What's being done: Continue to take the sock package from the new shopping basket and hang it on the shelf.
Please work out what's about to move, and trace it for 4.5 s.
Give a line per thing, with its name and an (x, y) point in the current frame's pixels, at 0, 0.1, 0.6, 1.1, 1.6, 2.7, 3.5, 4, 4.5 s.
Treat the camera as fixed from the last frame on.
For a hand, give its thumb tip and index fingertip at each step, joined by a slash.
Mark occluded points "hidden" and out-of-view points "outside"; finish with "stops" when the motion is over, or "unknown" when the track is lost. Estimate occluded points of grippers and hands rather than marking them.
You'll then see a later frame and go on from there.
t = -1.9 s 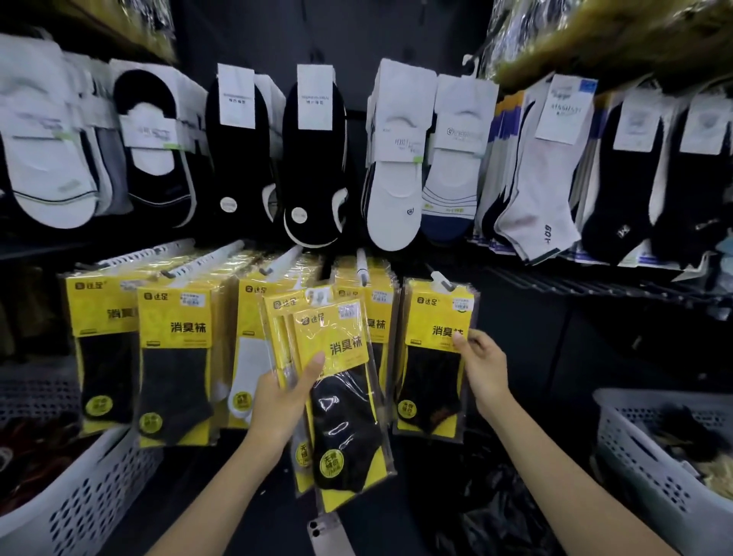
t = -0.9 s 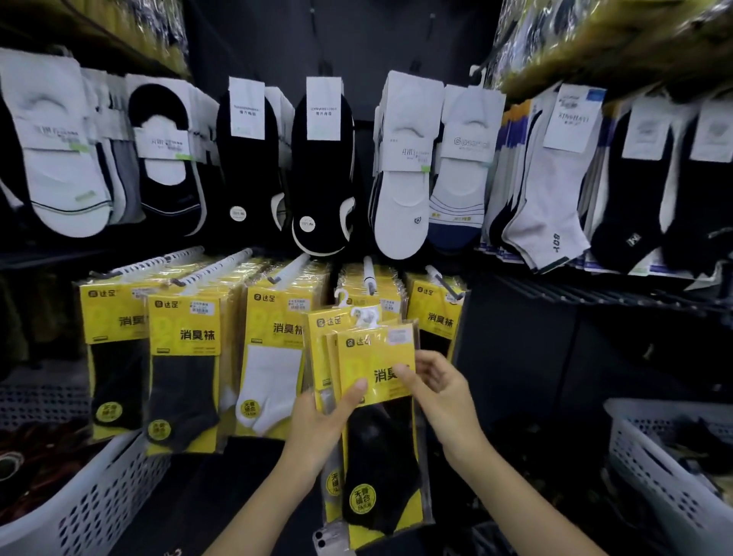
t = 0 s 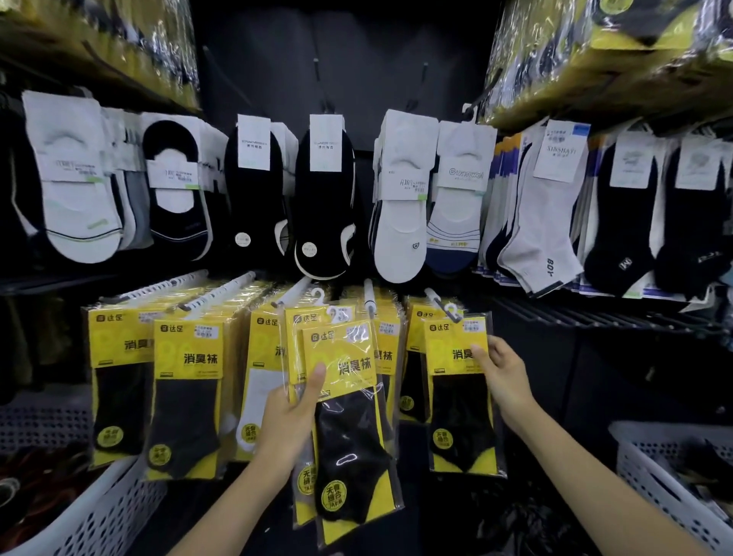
yellow pack of black socks: (462, 395) (456, 390) (434, 364) (429, 354) (429, 354) hidden hidden hidden hidden
yellow pack of black socks: (349, 426) (350, 425) (350, 420) (369, 449) (474, 422) (430, 341) hidden hidden hidden
yellow pack of grey socks: (302, 415) (302, 415) (304, 412) (322, 391) (351, 407) (449, 435) (456, 377) stops
left hand: (322, 365)/(311, 418) (323, 363)/(303, 411) (324, 362)/(314, 415) (357, 381)/(360, 385) (341, 366)/(332, 399) (451, 387)/(448, 381) (373, 516)/(365, 490) unknown
right hand: (472, 345)/(469, 339) (469, 344)/(465, 337) (464, 350)/(472, 357) (390, 377)/(386, 372) (496, 367)/(490, 363) (473, 368)/(468, 363) (437, 476)/(441, 473) outside outside

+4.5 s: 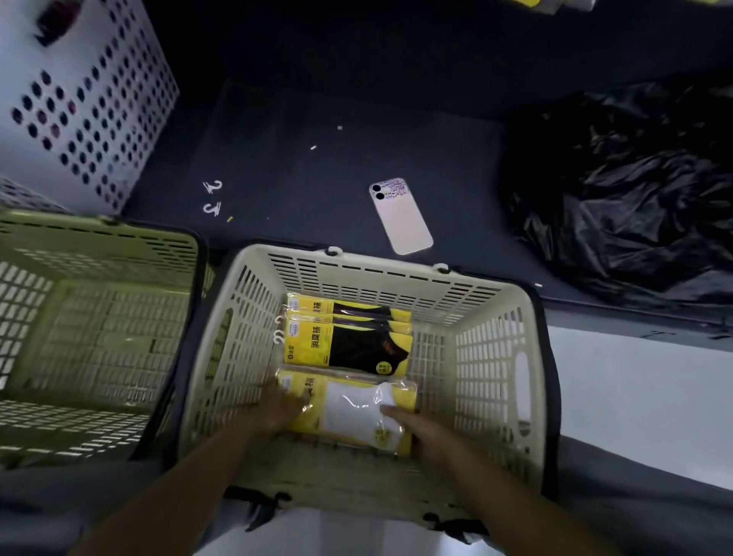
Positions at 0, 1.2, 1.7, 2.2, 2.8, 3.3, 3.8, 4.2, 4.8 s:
yellow pack of white socks: (346, 410) hidden hidden hidden outside hidden hidden hidden hidden

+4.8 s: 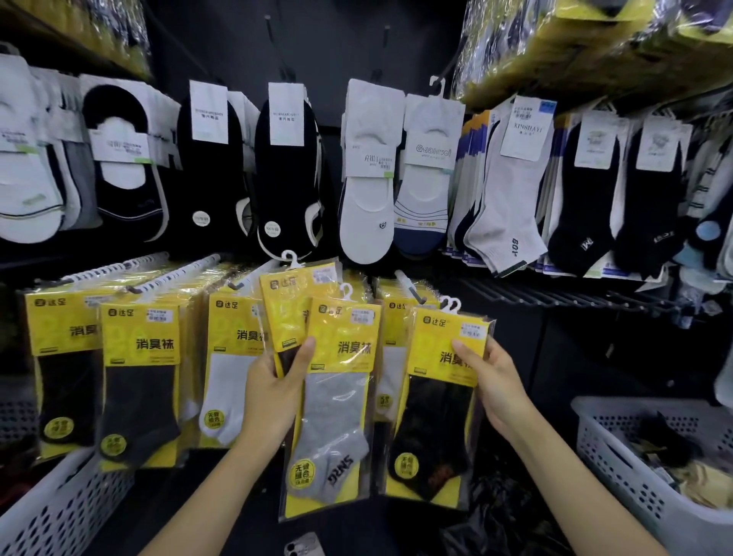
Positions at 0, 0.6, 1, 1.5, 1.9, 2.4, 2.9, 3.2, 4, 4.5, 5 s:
yellow pack of black socks with red lettering: (438, 407) (407, 355) (402, 321) (402, 321) (402, 321) hidden hidden hidden hidden hidden hidden
yellow pack of grey socks: (332, 407) (336, 403) (355, 423) (430, 410) (433, 383) (409, 364) (409, 346) stops
yellow pack of dark socks: (294, 338) (291, 329) (316, 346) (385, 427) hidden hidden hidden hidden hidden hidden hidden
yellow pack of black socks with red lettering: hidden hidden hidden hidden hidden hidden hidden outside outside outside (301, 522)
yellow pack of black socks: hidden hidden hidden hidden hidden hidden hidden outside outside outside (324, 504)
left hand: (310, 338)/(292, 376) (310, 330)/(286, 369) (335, 347)/(347, 369) (415, 358)/(417, 352) (413, 341)/(419, 345) (389, 317)/(386, 319) (395, 368)/(373, 357) outside outside outside (265, 529)/(277, 513)
right hand: (452, 341)/(450, 327) (414, 317)/(435, 330) (396, 331)/(382, 327) (447, 338)/(447, 331) (439, 321)/(441, 318) (414, 304)/(418, 307) (428, 367)/(440, 355) outside outside outside outside/(387, 510)

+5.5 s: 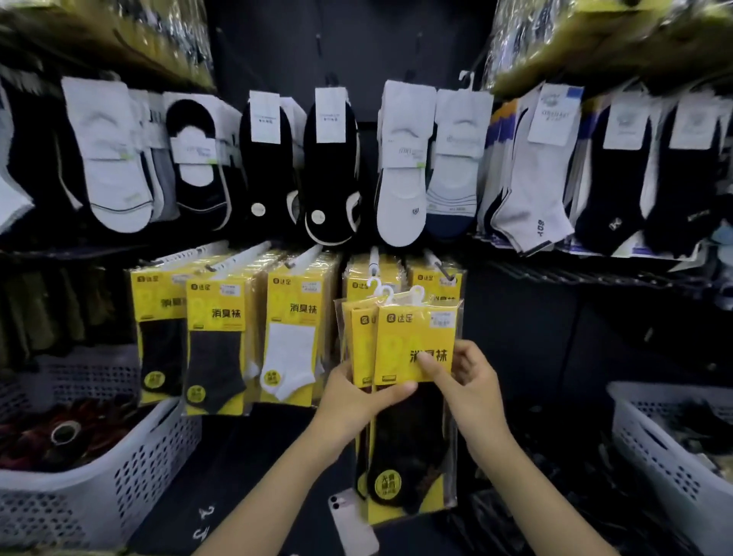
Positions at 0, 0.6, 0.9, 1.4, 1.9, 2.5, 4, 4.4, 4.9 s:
yellow pack of black socks with red lettering: (412, 410) (471, 347) (442, 335) (435, 287) (435, 287) (435, 287) hidden hidden hidden
yellow pack of black socks with red lettering: (364, 401) (375, 358) (374, 350) (390, 365) (434, 374) (444, 344) hidden hidden hidden
yellow pack of black socks: (349, 390) (351, 365) (352, 354) (352, 339) (370, 350) (370, 346) (446, 345) (438, 338) (441, 338)
left hand: (414, 382)/(390, 356) (357, 302)/(351, 327) (356, 300)/(344, 328) (381, 311)/(384, 323) (362, 299)/(375, 321) (362, 294)/(343, 322) (433, 310)/(416, 298) (437, 295)/(407, 278) (437, 285)/(409, 265)
right hand: (420, 359)/(429, 344) (480, 313)/(476, 312) (455, 306)/(455, 312) (443, 310)/(426, 320) (470, 330)/(460, 325) (461, 302)/(458, 298) (455, 300)/(456, 297) (443, 299)/(456, 280) (442, 295)/(446, 278)

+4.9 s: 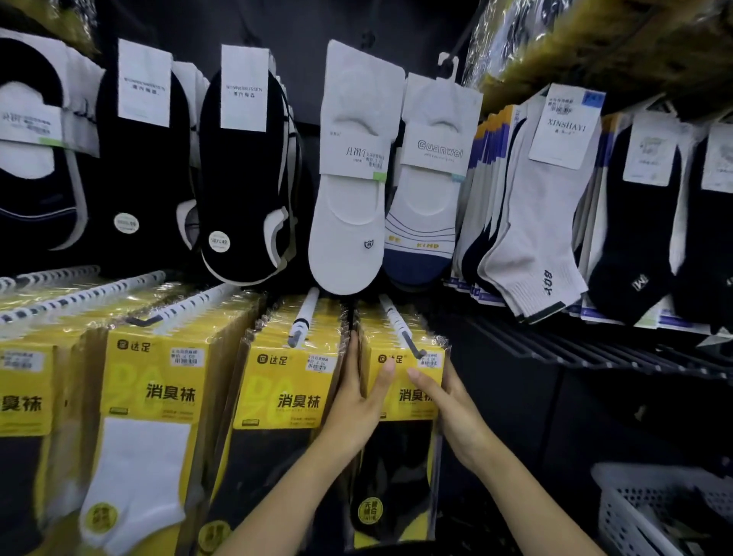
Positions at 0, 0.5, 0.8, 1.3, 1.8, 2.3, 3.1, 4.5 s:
left hand: (395, 361)/(356, 322) (386, 385)/(355, 347) (388, 386)/(351, 348) (277, 396)/(246, 351) (273, 372)/(251, 333) (280, 369)/(258, 332) (117, 382)/(92, 334) (151, 376)/(133, 335)
right hand: (403, 375)/(409, 343) (412, 389)/(419, 356) (411, 390)/(426, 355) (357, 407)/(364, 373) (325, 357)/(345, 340) (314, 371)/(341, 348) (247, 385)/(295, 336) (198, 381)/(232, 348)

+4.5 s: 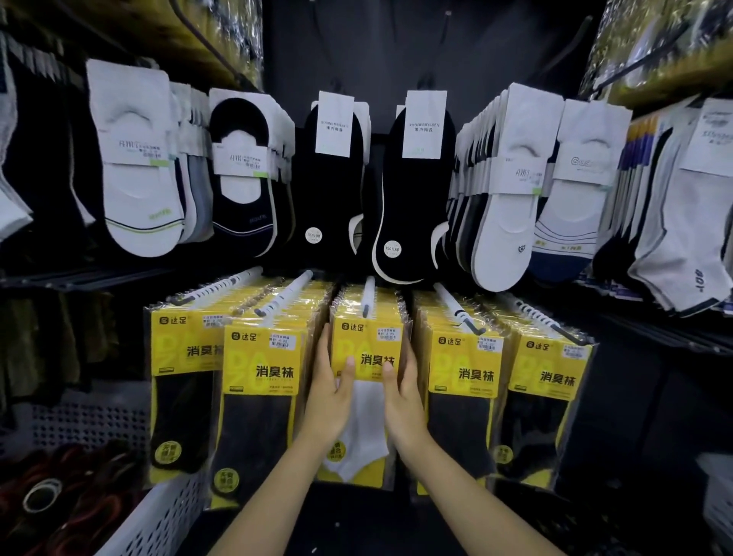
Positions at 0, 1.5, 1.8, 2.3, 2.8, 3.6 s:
left hand: (354, 355)/(329, 323) (259, 350)/(240, 318) (229, 368)/(221, 337) (162, 356)/(137, 327) (167, 336)/(172, 317) (163, 359)/(160, 337)
right hand: (385, 360)/(399, 335) (294, 356)/(315, 330) (284, 362)/(316, 327) (175, 382)/(221, 342) (196, 362)/(243, 334) (197, 376)/(234, 345)

